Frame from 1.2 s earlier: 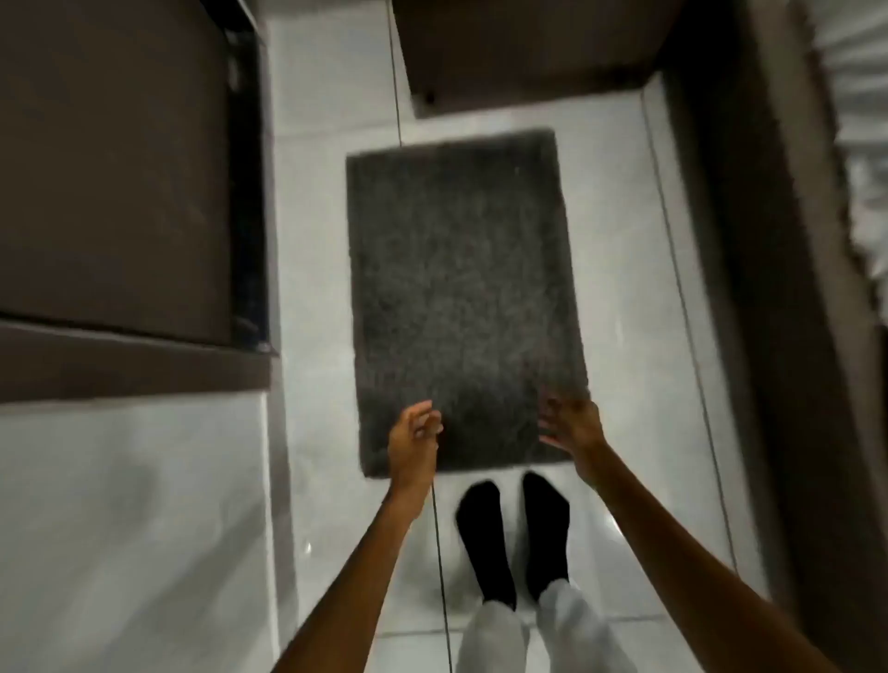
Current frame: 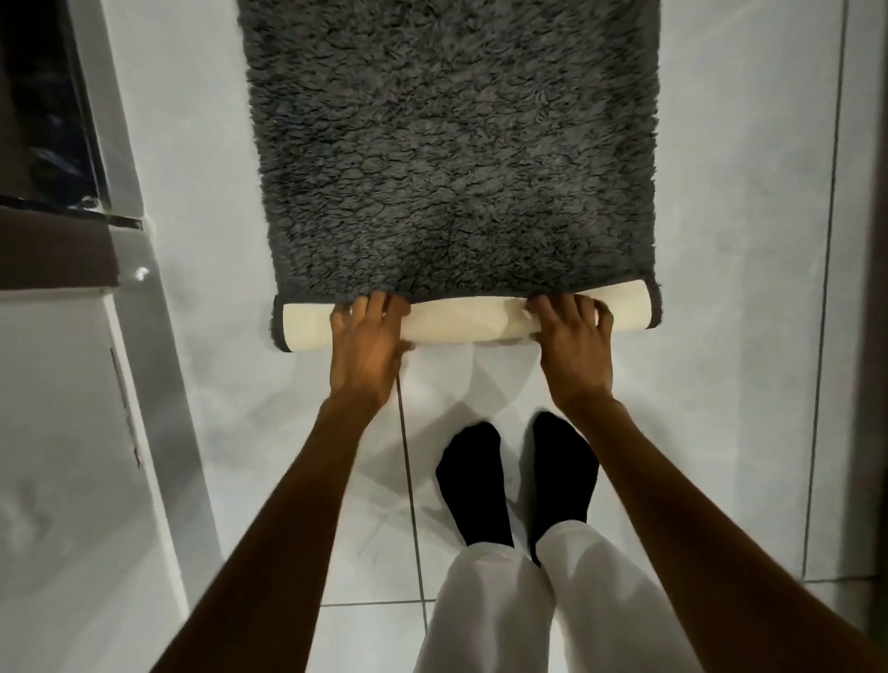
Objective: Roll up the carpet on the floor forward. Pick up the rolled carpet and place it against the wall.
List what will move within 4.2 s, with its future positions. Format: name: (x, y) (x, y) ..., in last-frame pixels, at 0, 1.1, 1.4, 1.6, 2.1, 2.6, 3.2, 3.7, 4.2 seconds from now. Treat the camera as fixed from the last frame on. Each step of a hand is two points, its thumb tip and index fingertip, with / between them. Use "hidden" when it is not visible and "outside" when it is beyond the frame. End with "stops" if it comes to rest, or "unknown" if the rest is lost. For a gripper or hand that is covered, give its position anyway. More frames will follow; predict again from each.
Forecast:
dark gray shaggy carpet with cream backing: (458, 173) (468, 116) (469, 116) (468, 105) outside outside outside outside hidden
left hand: (408, 344)/(401, 309) (463, 274)/(439, 218) (462, 269)/(435, 214) (461, 199)/(429, 147) (450, 38)/outside outside outside outside unknown
right hand: (547, 341)/(540, 306) (494, 245)/(527, 189) (495, 239)/(522, 188) (482, 286)/(506, 245) outside outside outside outside outside

